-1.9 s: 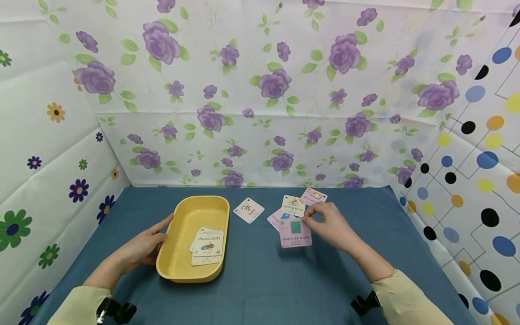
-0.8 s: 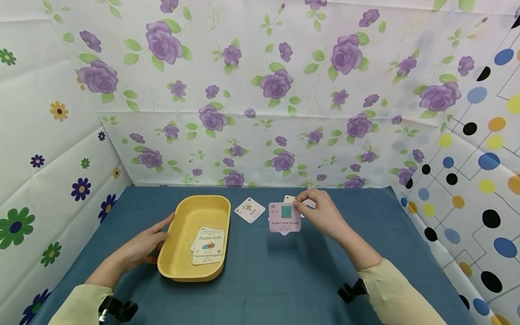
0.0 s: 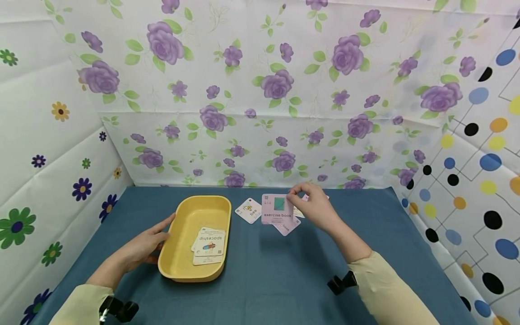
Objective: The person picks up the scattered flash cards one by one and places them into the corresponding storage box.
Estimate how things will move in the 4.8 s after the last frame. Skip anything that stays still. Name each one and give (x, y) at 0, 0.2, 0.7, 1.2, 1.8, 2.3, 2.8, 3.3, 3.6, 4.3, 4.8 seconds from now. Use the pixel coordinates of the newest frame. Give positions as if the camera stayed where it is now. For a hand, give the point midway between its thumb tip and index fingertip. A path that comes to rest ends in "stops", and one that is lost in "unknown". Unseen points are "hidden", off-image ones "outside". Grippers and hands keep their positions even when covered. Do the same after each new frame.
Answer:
pink 'exercise book' flash card with green picture: (277, 209) (275, 208) (270, 206) (262, 206) (253, 203) (242, 202) (230, 206) (223, 209) (219, 210) (209, 218) (206, 228)
right hand: (285, 196) (283, 194) (277, 193) (269, 193) (261, 190) (250, 188) (238, 192) (231, 194) (227, 195) (215, 202) (209, 213)

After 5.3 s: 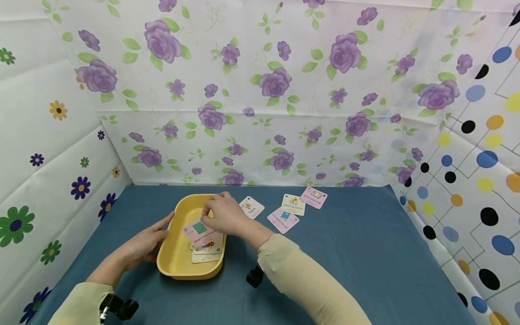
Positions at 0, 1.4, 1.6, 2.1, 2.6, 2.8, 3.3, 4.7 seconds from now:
right hand: (203, 217) (200, 213) (200, 212) (202, 207) (211, 205) (215, 204) (229, 200) (287, 182)

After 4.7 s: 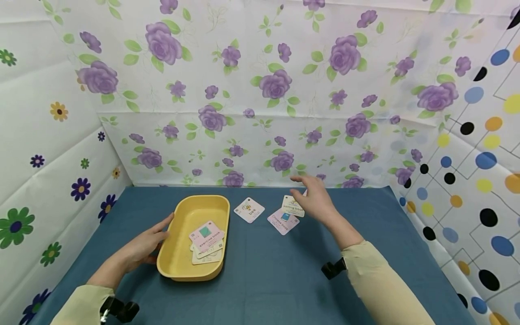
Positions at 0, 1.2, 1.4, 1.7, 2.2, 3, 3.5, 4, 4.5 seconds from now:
right hand: (287, 183) (321, 188) (321, 189) (321, 192) (319, 197) stops

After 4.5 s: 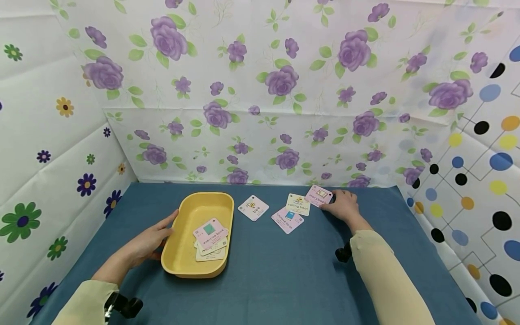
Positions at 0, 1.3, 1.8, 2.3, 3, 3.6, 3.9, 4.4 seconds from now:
pink 'storybook' flash card: (318, 196) (321, 196) (321, 195) (318, 193) (310, 191) (305, 190) (299, 190) (294, 191)
right hand: (323, 197) (331, 193) (330, 192) (329, 189) (322, 187) (317, 186) (312, 185) (306, 186)

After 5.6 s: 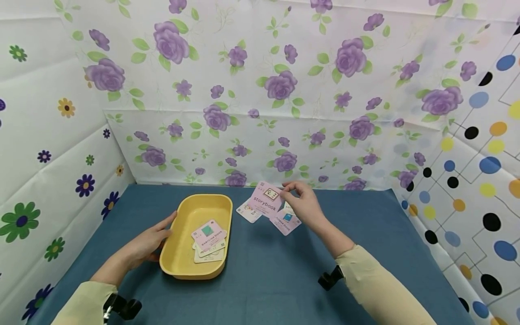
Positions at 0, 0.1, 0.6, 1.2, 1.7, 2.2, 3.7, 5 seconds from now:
pink 'storybook' flash card: (266, 200) (262, 200) (242, 204) (226, 206) (214, 211) (210, 223) (211, 240) (212, 241)
right hand: (279, 193) (275, 193) (255, 196) (239, 197) (227, 201) (219, 211) (214, 218) (221, 206)

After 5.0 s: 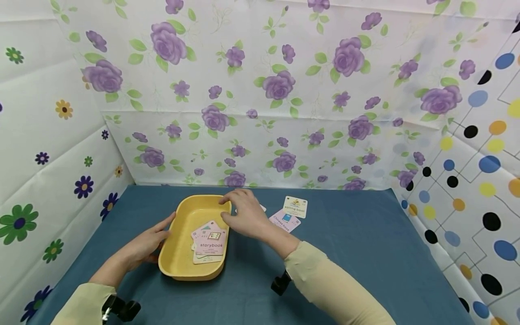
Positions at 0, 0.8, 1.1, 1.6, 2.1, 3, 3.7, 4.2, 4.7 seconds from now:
right hand: (219, 207) (233, 204) (240, 205) (254, 204) (268, 205) (294, 197) (303, 198) (305, 202) (306, 206)

